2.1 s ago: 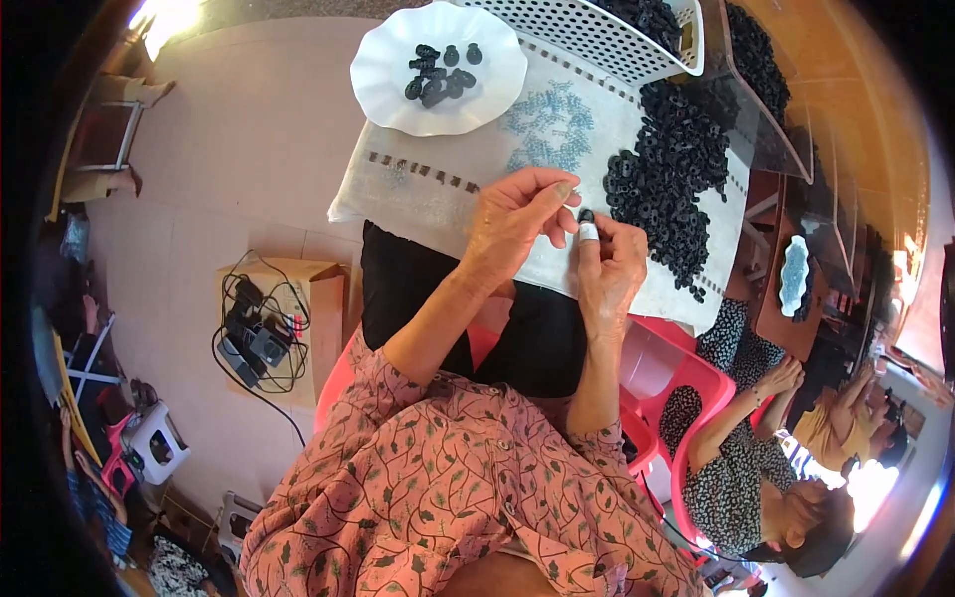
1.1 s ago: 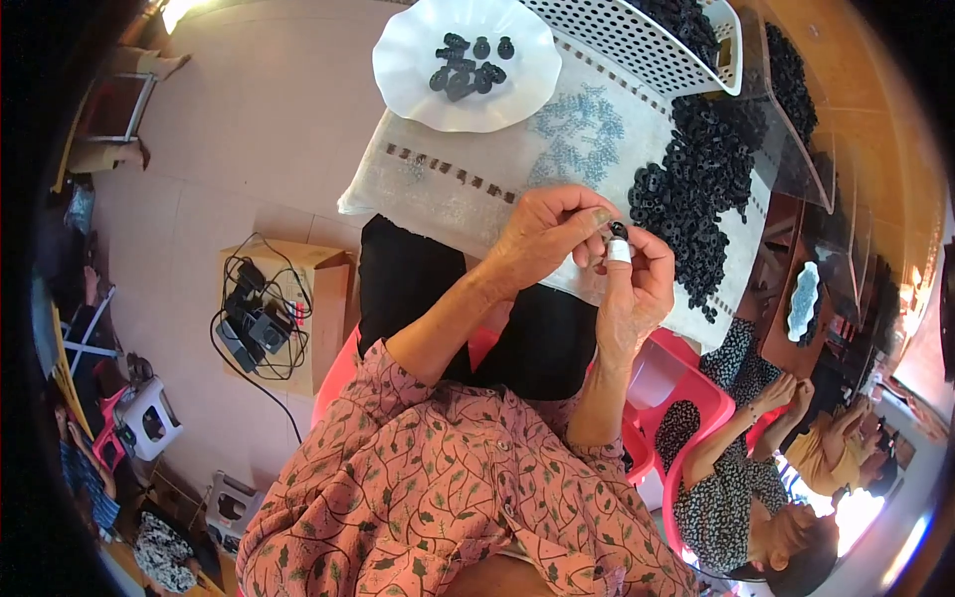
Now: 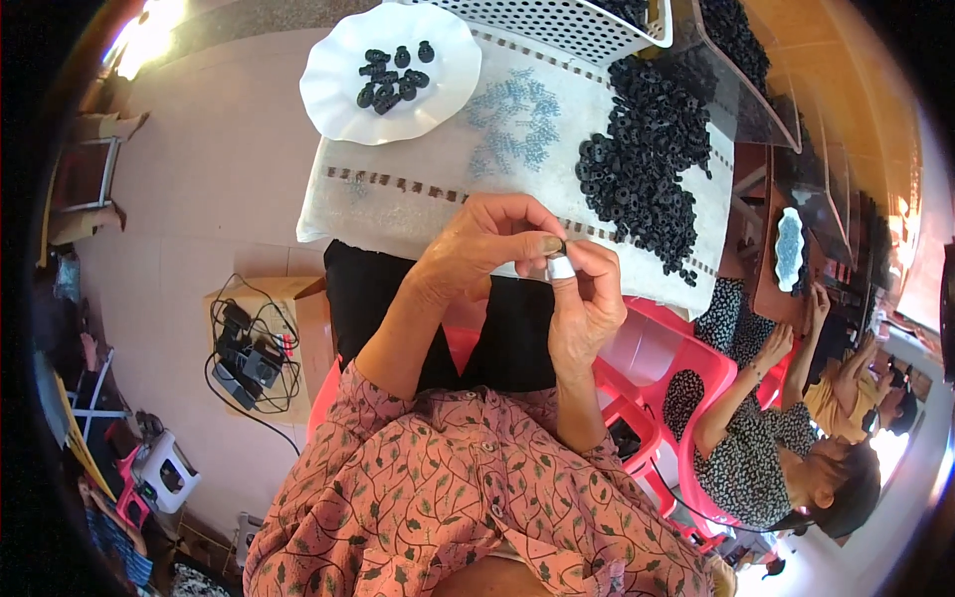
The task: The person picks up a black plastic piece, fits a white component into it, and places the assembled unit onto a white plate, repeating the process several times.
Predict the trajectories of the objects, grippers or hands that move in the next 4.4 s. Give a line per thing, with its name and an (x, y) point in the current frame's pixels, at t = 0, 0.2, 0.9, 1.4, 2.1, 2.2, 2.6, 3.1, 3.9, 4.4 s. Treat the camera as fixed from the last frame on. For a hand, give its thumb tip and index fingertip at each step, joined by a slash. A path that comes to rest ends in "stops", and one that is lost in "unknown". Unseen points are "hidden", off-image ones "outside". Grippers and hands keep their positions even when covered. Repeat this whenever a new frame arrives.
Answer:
black plastic clip body: (561, 248) (564, 248) (554, 234) (561, 226) (564, 219) (562, 218) (565, 220) (567, 224) (571, 231) (572, 231)
left hand: (552, 245)/(559, 238) (558, 243)/(565, 239) (553, 221)/(560, 222) (552, 223)/(567, 216) (557, 225)/(571, 211) (556, 224)/(571, 210) (555, 225)/(571, 213) (558, 226)/(573, 215) (560, 232)/(576, 223) (559, 232)/(571, 225)
right hand: (557, 260)/(570, 248) (560, 260)/(570, 254) (606, 233)/(608, 211) (599, 221)/(600, 204) (593, 231)/(595, 223) (591, 236)/(594, 223) (590, 244)/(592, 227) (586, 244)/(589, 226) (585, 247)/(588, 233) (581, 250)/(586, 236)

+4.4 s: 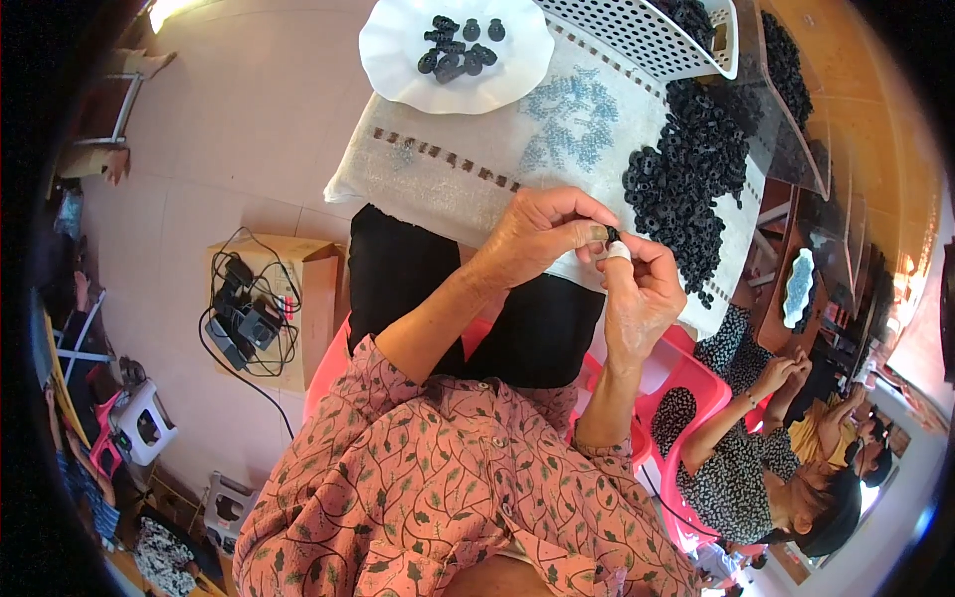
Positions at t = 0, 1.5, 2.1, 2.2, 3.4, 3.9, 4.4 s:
black plastic clip body: (610, 233) (613, 243) (610, 244) (610, 244) (611, 248) (564, 156) hidden
left hand: (598, 232)/(611, 227) (598, 235)/(610, 233) (600, 235)/(613, 234) (600, 235)/(613, 234) (605, 247)/(613, 244) (548, 157)/(556, 145) (483, 88)/(486, 78)
right hand: (616, 253)/(623, 240) (618, 258)/(618, 247) (620, 254)/(618, 243) (620, 254)/(618, 243) (620, 250)/(619, 253) (618, 246)/(616, 233) (664, 234)/(676, 223)

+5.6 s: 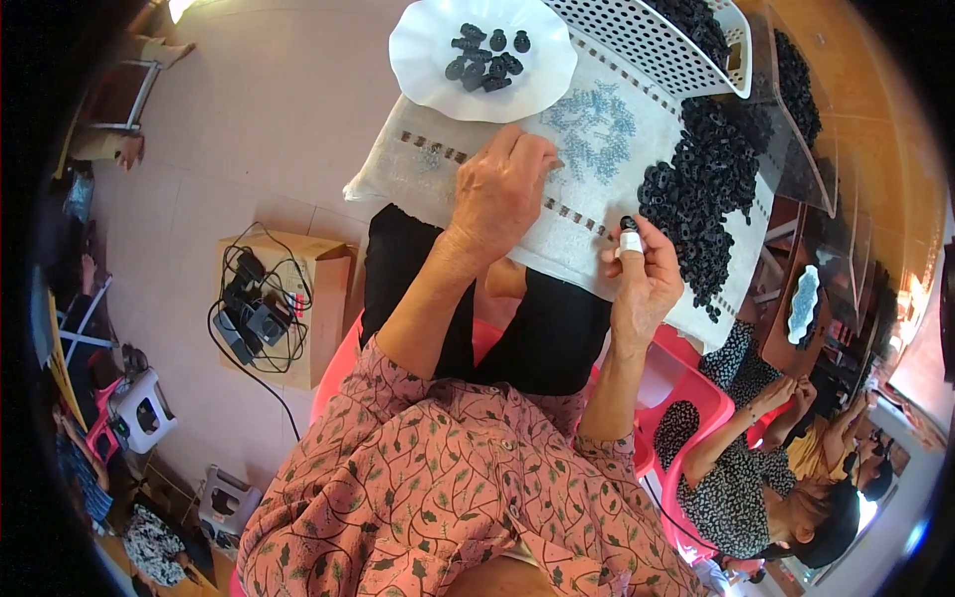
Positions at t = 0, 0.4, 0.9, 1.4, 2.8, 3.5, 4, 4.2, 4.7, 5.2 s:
black plastic clip body: (628, 224) (616, 225) (614, 227) (614, 229) (612, 238) (612, 249) (609, 245) (611, 246) (599, 230) (600, 220)
left hand: (547, 159)/(544, 158) (567, 176)/(576, 171) (599, 208)/(607, 212) (596, 213)/(604, 213) (589, 227)/(603, 221) (596, 245)/(601, 240) (602, 239)/(604, 232) (606, 245)/(611, 236) (597, 219)/(604, 215) (597, 227)/(608, 212)
right hand: (630, 242)/(637, 219) (618, 238)/(619, 218) (619, 242)/(621, 221) (618, 242)/(622, 224) (615, 252)/(618, 232) (614, 263)/(615, 241) (605, 256)/(607, 237) (605, 261)/(612, 243) (647, 258)/(655, 253) (652, 248)/(660, 244)

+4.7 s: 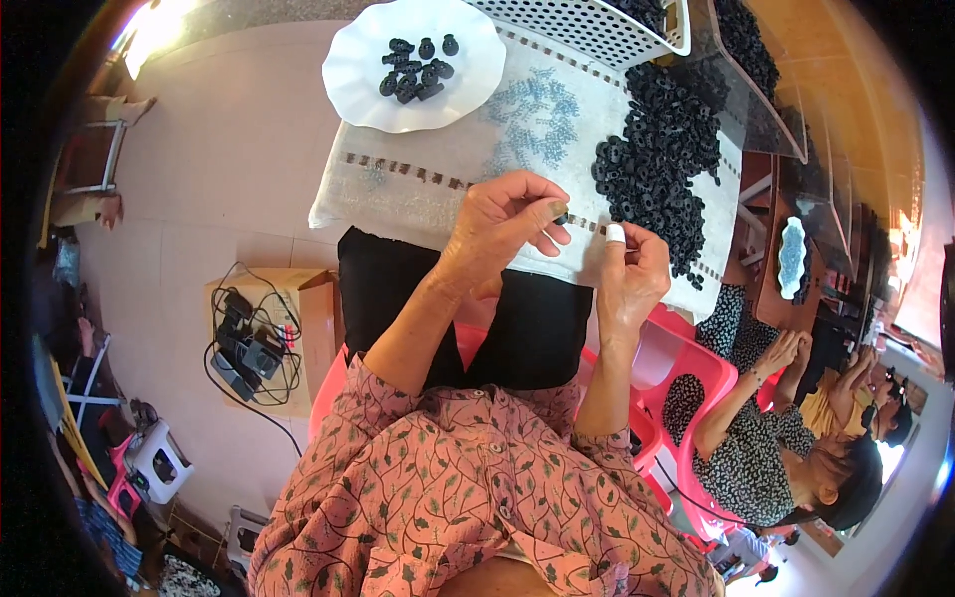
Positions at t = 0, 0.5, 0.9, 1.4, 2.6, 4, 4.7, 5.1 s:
small black plastic lever: hidden hidden (613, 223) (587, 222) (589, 220) (591, 219) (584, 217) (582, 223)
left hand: (556, 204)/(564, 199) (558, 212)/(567, 195) (557, 214)/(567, 197) (562, 217)/(574, 200) (564, 228)/(579, 206) stops
right hand: (620, 236)/(628, 230) (624, 226)/(632, 220) (620, 238)/(620, 220) (595, 241)/(598, 217) (597, 238)/(601, 216) (599, 235)/(600, 217) (588, 235)/(594, 218) (588, 238)/(594, 224)

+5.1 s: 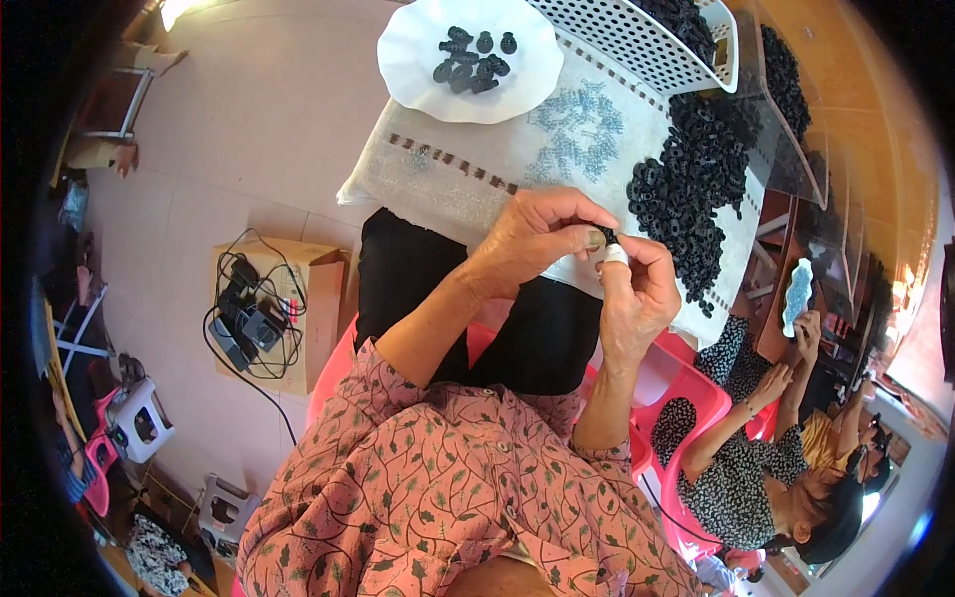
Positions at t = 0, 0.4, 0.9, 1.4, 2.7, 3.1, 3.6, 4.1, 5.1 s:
black plastic clip body: (607, 234) (609, 237) (602, 238) (603, 243) (608, 250) (599, 221) (540, 154) (475, 94) (475, 94)
left hand: (596, 238)/(609, 225) (599, 240)/(614, 232) (592, 245)/(609, 234) (583, 244)/(592, 237) (599, 253)/(602, 248) (582, 220)/(597, 211) (479, 106)/(484, 94) (521, 169)/(524, 167) (556, 193)/(563, 190)
right hand: (616, 254)/(624, 241) (621, 258)/(626, 245) (610, 256)/(616, 250) (607, 255)/(609, 248) (613, 256)/(615, 258) (620, 244)/(611, 244) (586, 260)/(582, 257) (578, 267)/(577, 265) (671, 236)/(685, 226)

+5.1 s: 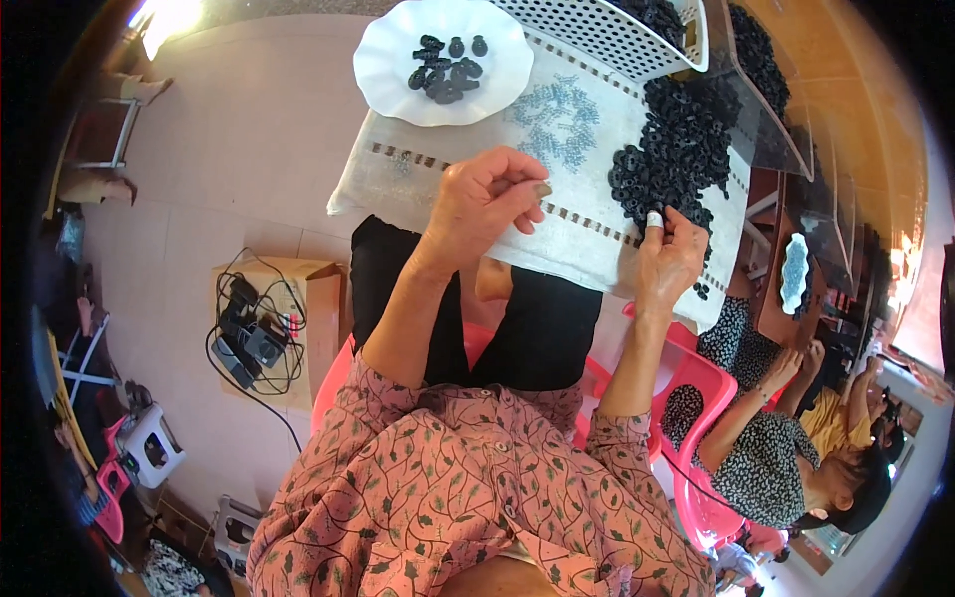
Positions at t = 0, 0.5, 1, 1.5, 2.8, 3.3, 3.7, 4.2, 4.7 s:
black plastic clip body: hidden (629, 219) (591, 223) (600, 219) (581, 231) (575, 232) (573, 226) (575, 216) (576, 207)
left hand: (538, 187)/(544, 183) (558, 199)/(567, 194) (566, 208)/(580, 204) (571, 212)/(583, 209) (566, 225)/(571, 220) (571, 233)/(576, 223) (568, 230)/(580, 219) (569, 213)/(586, 208) (572, 214)/(589, 205)
right hand: (660, 223)/(673, 211) (630, 227)/(638, 219) (597, 233)/(601, 217) (607, 230)/(608, 218) (585, 242)/(591, 225) (577, 240)/(573, 224) (580, 246)/(580, 227) (645, 253)/(652, 251) (637, 253)/(641, 249)

